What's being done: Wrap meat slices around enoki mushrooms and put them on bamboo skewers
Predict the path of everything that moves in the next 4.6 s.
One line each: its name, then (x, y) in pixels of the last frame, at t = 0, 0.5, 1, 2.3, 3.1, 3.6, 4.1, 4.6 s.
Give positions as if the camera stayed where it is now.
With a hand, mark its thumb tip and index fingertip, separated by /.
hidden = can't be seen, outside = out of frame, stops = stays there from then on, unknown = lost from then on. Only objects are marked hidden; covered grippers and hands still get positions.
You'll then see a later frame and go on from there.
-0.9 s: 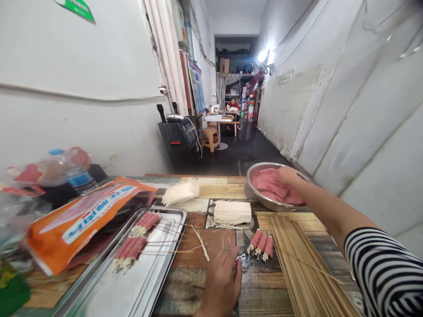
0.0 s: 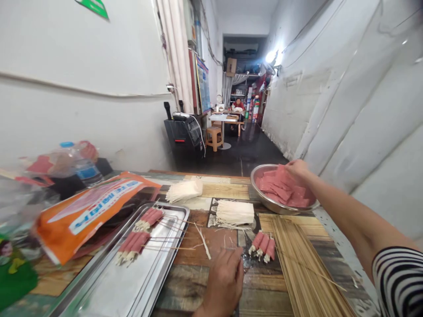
pink meat slice: hidden (262, 223) (252, 294) stops
small bunch of enoki mushrooms: hidden hidden hidden hidden (236, 225) (230, 220) (242, 228) (249, 237)
left hand: (238, 260)/(245, 251) (227, 243)/(230, 231) (228, 245)/(232, 234) (234, 249)/(240, 241) (225, 223)/(229, 227) (225, 218)/(228, 217) (251, 233)/(246, 237) (249, 244)/(246, 255)

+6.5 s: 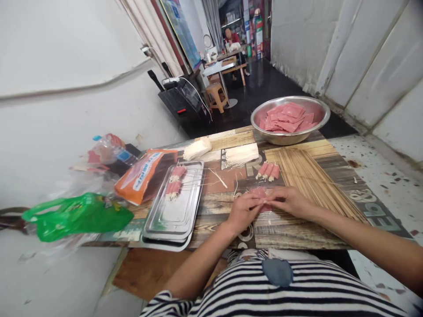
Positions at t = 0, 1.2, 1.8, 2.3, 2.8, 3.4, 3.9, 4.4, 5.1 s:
left hand: (264, 203)/(267, 203) (264, 213)/(265, 207) (262, 203)/(265, 203) (259, 201)/(262, 202) (259, 204)/(259, 203) (258, 203)/(258, 196) (257, 203)/(256, 205) (257, 201)/(256, 200) (255, 197)/(256, 195)
right hand: (266, 202)/(264, 204) (268, 209)/(262, 206) (266, 204)/(261, 202) (266, 209)/(255, 203) (256, 200)/(257, 201) (255, 200)/(258, 204) (255, 201)/(255, 202) unknown

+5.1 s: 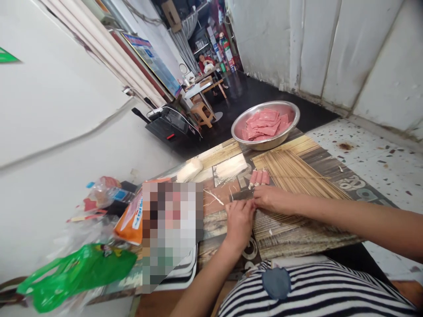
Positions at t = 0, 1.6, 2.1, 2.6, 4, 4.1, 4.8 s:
bamboo skewer: hidden hidden hidden (290, 172) (280, 213) stops
left hand: (254, 207)/(255, 204) (257, 198)/(256, 199) (258, 198)/(258, 196) (259, 199)/(259, 197) (257, 197)/(258, 198) stops

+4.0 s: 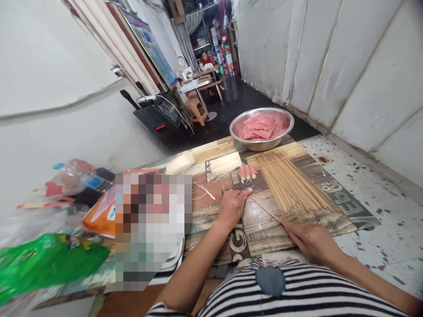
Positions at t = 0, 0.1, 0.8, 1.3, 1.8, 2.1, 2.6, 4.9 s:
bamboo skewer: (268, 211) (268, 211) (267, 210) (264, 209) (256, 200) (254, 197) (254, 188) (261, 183)
left hand: (248, 195)/(248, 196) (248, 195)/(247, 196) (248, 194)/(247, 196) (248, 194)/(247, 195) (247, 195)/(249, 193) (247, 197)/(249, 194) (245, 193)/(248, 186) (252, 190)/(254, 189)
right hand: (290, 228)/(278, 221) (289, 228)/(279, 221) (287, 227)/(278, 219) (283, 225)/(273, 218) (270, 208)/(261, 202) (263, 202)/(260, 203) (263, 189)/(266, 192) unknown

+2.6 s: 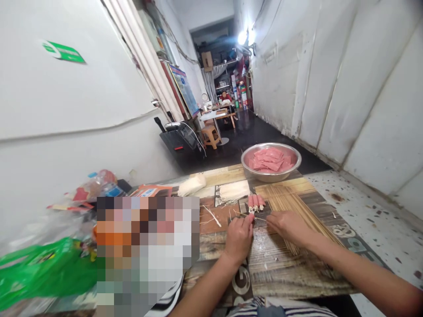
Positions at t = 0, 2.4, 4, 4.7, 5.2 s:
pink meat slice: (251, 218) (259, 221) (255, 208) stops
small bunch of enoki mushrooms: hidden (262, 217) (250, 214) stops
bamboo skewer: (260, 219) (265, 207) stops
left hand: (251, 224)/(254, 217) (259, 221)/(260, 221) (241, 229)/(247, 219) unknown

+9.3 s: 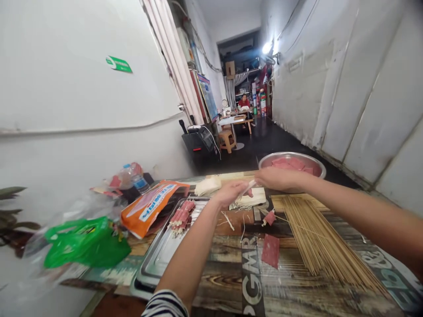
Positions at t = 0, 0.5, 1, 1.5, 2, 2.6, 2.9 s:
small bunch of enoki mushrooms: (249, 186) (265, 197) (260, 205) (263, 207) (266, 215) (271, 256) (272, 258)
left hand: (252, 184)/(252, 195) (262, 201)/(258, 208) (261, 207)/(260, 214) (263, 205)/(268, 205) (271, 222)/(272, 227) (273, 258)/(276, 261) (270, 267)/(275, 263)
right hand: (258, 181)/(260, 186) (272, 198)/(272, 197) (264, 208)/(267, 208) (260, 206)/(264, 213) (266, 221)/(267, 225) (276, 262)/(270, 262) (273, 271)/(270, 267)

